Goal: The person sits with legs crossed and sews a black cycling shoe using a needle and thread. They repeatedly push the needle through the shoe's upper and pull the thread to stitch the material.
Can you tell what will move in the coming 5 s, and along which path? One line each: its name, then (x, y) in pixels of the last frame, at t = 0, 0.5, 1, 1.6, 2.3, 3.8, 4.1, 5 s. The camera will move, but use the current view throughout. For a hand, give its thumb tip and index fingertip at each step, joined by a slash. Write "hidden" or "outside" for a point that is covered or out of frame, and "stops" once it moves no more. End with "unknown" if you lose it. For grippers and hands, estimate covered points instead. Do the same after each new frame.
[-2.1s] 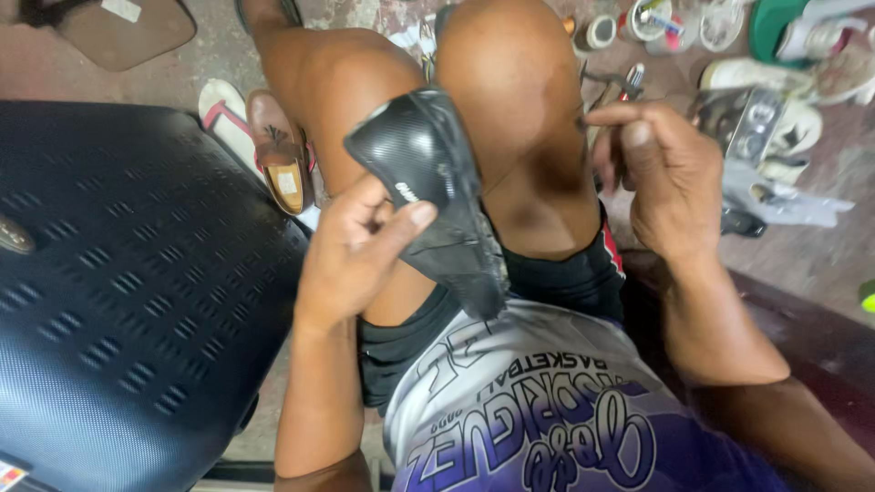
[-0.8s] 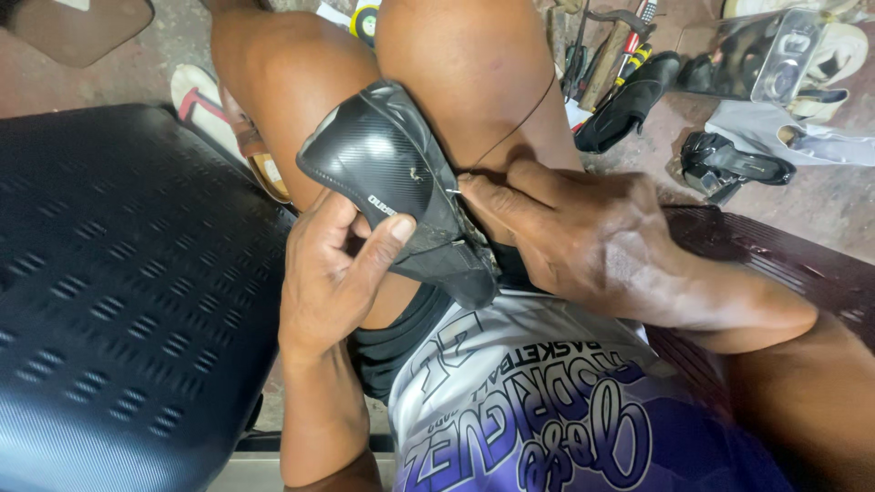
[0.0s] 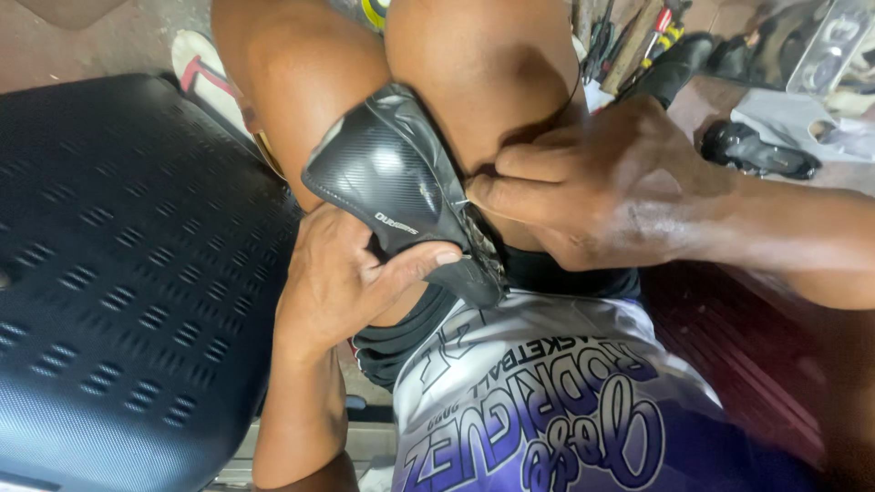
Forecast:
black cycling shoe: (403, 189) (401, 196) (403, 192) (408, 190) (402, 191) (406, 188) (407, 187) (407, 158)
wooden-handled sewing awl needle: (468, 204) (467, 214) (499, 202) (528, 170) (512, 170) (499, 175) (575, 140) (579, 166)
black thread: (558, 109) (567, 119) (455, 164) (330, 214) hidden (486, 177) (503, 165) (521, 182)
left hand: (453, 257)/(419, 216) (452, 262)/(421, 226) (454, 254)/(427, 217) (280, 215)/(278, 210) (331, 213)/(352, 210) (373, 214)/(378, 229) (367, 209)/(372, 212) (523, 192)/(517, 161)
right hand: (520, 195)/(485, 187) (512, 205)/(485, 200) (470, 201)/(483, 203) (503, 184)/(485, 175) (491, 181)/(484, 172) (487, 205)/(562, 161) (507, 170)/(588, 146) (541, 206)/(608, 166)

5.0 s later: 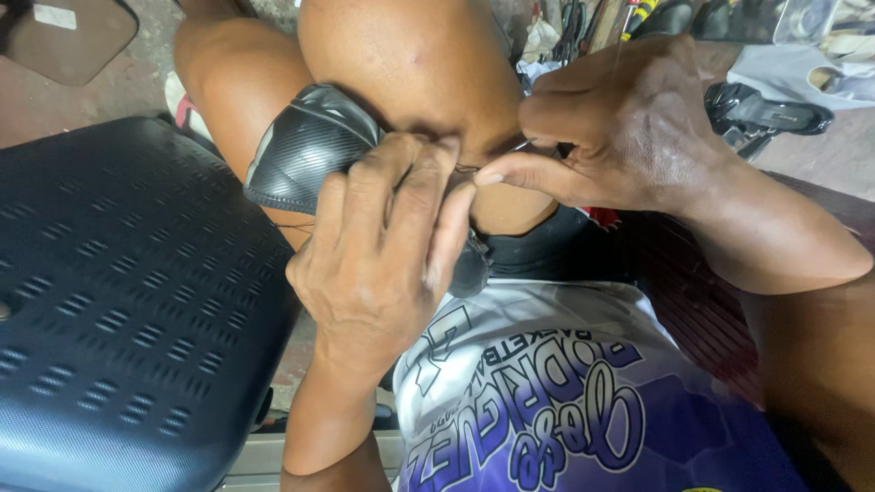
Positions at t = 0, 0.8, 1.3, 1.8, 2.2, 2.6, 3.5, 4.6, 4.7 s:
black cycling shoe: (335, 161) (320, 161) (375, 173) (372, 188) (357, 160) (356, 189) (360, 189) (360, 193) (364, 204)
wooden-handled sewing awl needle: (533, 144) (535, 183) (523, 111) (477, 166) (440, 210) (468, 189) (505, 187) (440, 205) (438, 201)
black thread: (468, 168) (453, 224) (453, 144) (469, 141) (500, 107) (506, 119) (444, 170) (486, 100) (485, 96)
left hand: (460, 178)/(442, 149) (390, 222)/(374, 160) (464, 241)/(359, 108) (461, 238)/(351, 113) (398, 244)/(347, 188) (342, 239)/(322, 268) (354, 219)/(344, 227) (366, 241)/(342, 254) (335, 250)/(325, 250)
right hand: (501, 189)/(564, 140) (493, 222)/(490, 213) (509, 111)/(515, 102) (634, 75)/(596, 17) (484, 188)/(458, 164) (416, 253)/(411, 153) (459, 254)/(437, 133) (390, 204)/(416, 199) (419, 182)/(435, 183)

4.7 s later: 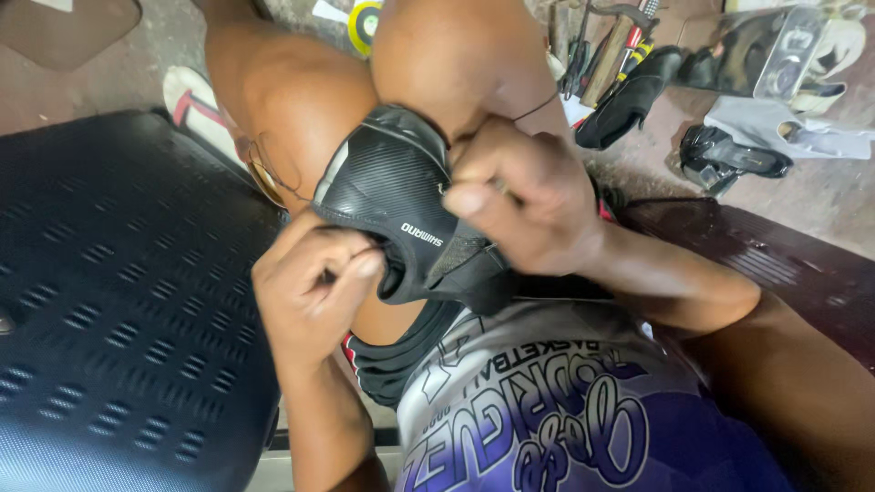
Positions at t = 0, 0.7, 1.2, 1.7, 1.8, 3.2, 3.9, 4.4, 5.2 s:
wooden-handled sewing awl needle: (484, 204) (468, 178) (457, 187) (452, 203) (451, 207) (441, 204) (450, 201) (478, 168) (472, 171)
black thread: (537, 107) (530, 109) (548, 99) (558, 102) hidden hidden hidden hidden (477, 188)
left hand: (366, 247)/(354, 246) (413, 220)/(382, 188) (413, 226)/(392, 201) (437, 247)/(399, 211) (445, 257)/(398, 209) (454, 253)/(426, 219) (381, 239)/(367, 238) (364, 229)/(355, 212) (383, 204)/(391, 233)
right hand: (466, 185)/(479, 186) (509, 179)/(479, 162) (515, 186)/(465, 171) (491, 201)/(469, 179) (493, 201)/(469, 184) (478, 199)/(455, 198) (473, 191)/(486, 188) (483, 169)/(481, 159) (498, 176)/(478, 171)

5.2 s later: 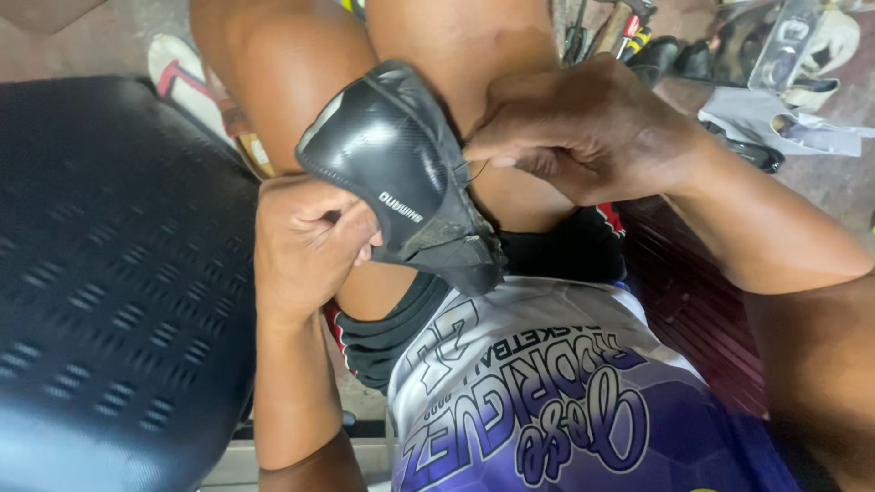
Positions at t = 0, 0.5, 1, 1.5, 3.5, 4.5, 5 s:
black cycling shoe: (406, 175) (402, 171) (402, 168) (407, 183) (439, 149) (397, 175) (402, 185)
wooden-handled sewing awl needle: (472, 153) (464, 147) (463, 159) (497, 167) hidden (513, 173) (508, 172)
black thread: (477, 171) (472, 170) (483, 168) (494, 166) (500, 102) (487, 169) (320, 212)
left hand: (378, 186)/(387, 216) (374, 193)/(384, 221) (376, 188)/(383, 217) (382, 195)/(401, 200) (503, 221)/(431, 75) (376, 224)/(373, 224) (253, 227)/(249, 246)
right hand: (498, 160)/(478, 153) (496, 161)/(475, 150) (490, 171)/(493, 150) (484, 223)/(552, 138) (587, 46)/(585, 36) (452, 247)/(456, 132) (450, 234)/(464, 125)

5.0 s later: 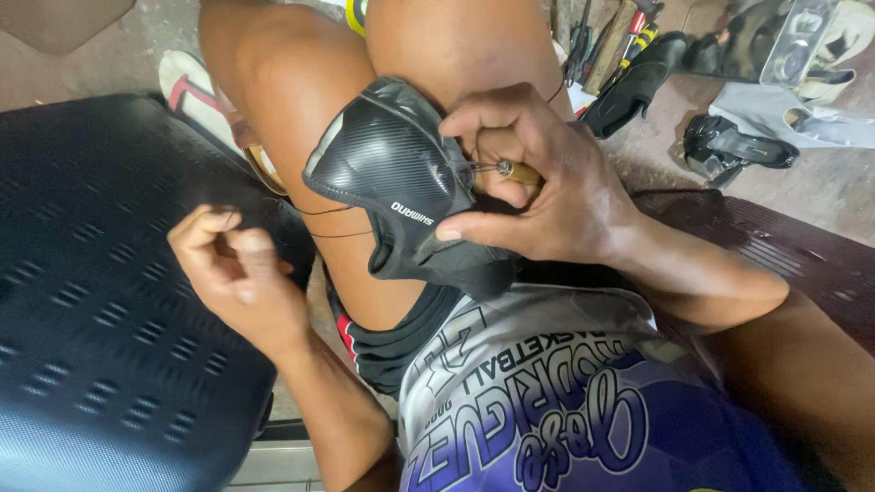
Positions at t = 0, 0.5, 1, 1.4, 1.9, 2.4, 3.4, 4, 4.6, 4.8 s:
black cycling shoe: (403, 184) (396, 180) (402, 184) (398, 186) (397, 180) (399, 178) (394, 189) (386, 187) (390, 180) (390, 177)
wooden-handled sewing awl needle: (509, 169) (529, 171) (577, 138) (481, 188) (469, 176) (458, 165) (448, 191) (475, 165) (504, 136) (494, 120)
black thread: (325, 212) (484, 155) (510, 174) (526, 81) (498, 98) (537, 82) hidden hidden (333, 225) (323, 214)
left hand: (260, 228)/(257, 246) (371, 206)/(367, 214) (349, 212)/(358, 203) (388, 218)/(367, 248) (410, 199)/(367, 186) (391, 194)/(366, 166) (456, 250)/(388, 164) (450, 236)/(397, 195) (212, 218)/(213, 232) (238, 219)/(217, 223)
right hand: (452, 232)/(464, 124) (500, 252)/(505, 110) (526, 174)/(528, 180) (436, 189)/(460, 187) (585, 76)/(552, 72) (501, 167)/(469, 152) (505, 181)/(461, 174) (467, 166)/(463, 167) (473, 149)/(471, 148) (459, 143)/(460, 141)

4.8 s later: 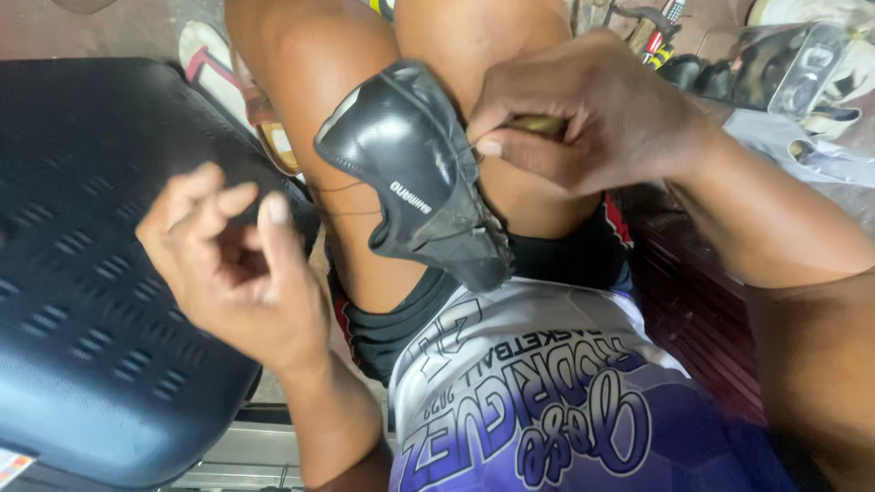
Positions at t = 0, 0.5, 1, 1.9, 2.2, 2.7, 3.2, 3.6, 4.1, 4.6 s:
wooden-handled sewing awl needle: (526, 126) (535, 119) (486, 147) (485, 156) (479, 158) (480, 158) (483, 157) (480, 159) (482, 160) (485, 149)
black thread: (344, 205) (329, 176) hidden hidden hidden hidden hidden (586, 58) (584, 65) (579, 66)
left hand: (261, 202)/(239, 204) (377, 205)/(370, 198) (351, 176)/(364, 177) (389, 187)/(402, 209) (395, 192)/(405, 217) (394, 197)/(406, 216) (395, 193)/(402, 217) (397, 193)/(401, 214) (403, 192)/(401, 217) (396, 188)/(402, 212)
right hand: (489, 145)/(490, 144) (496, 144)/(498, 138) (510, 143)/(500, 142) (507, 166)/(488, 154) (517, 163)/(491, 155) (518, 165)/(499, 155) (539, 151)/(503, 154) (544, 159)/(505, 156) (528, 159)/(511, 156) (522, 155)/(528, 146)

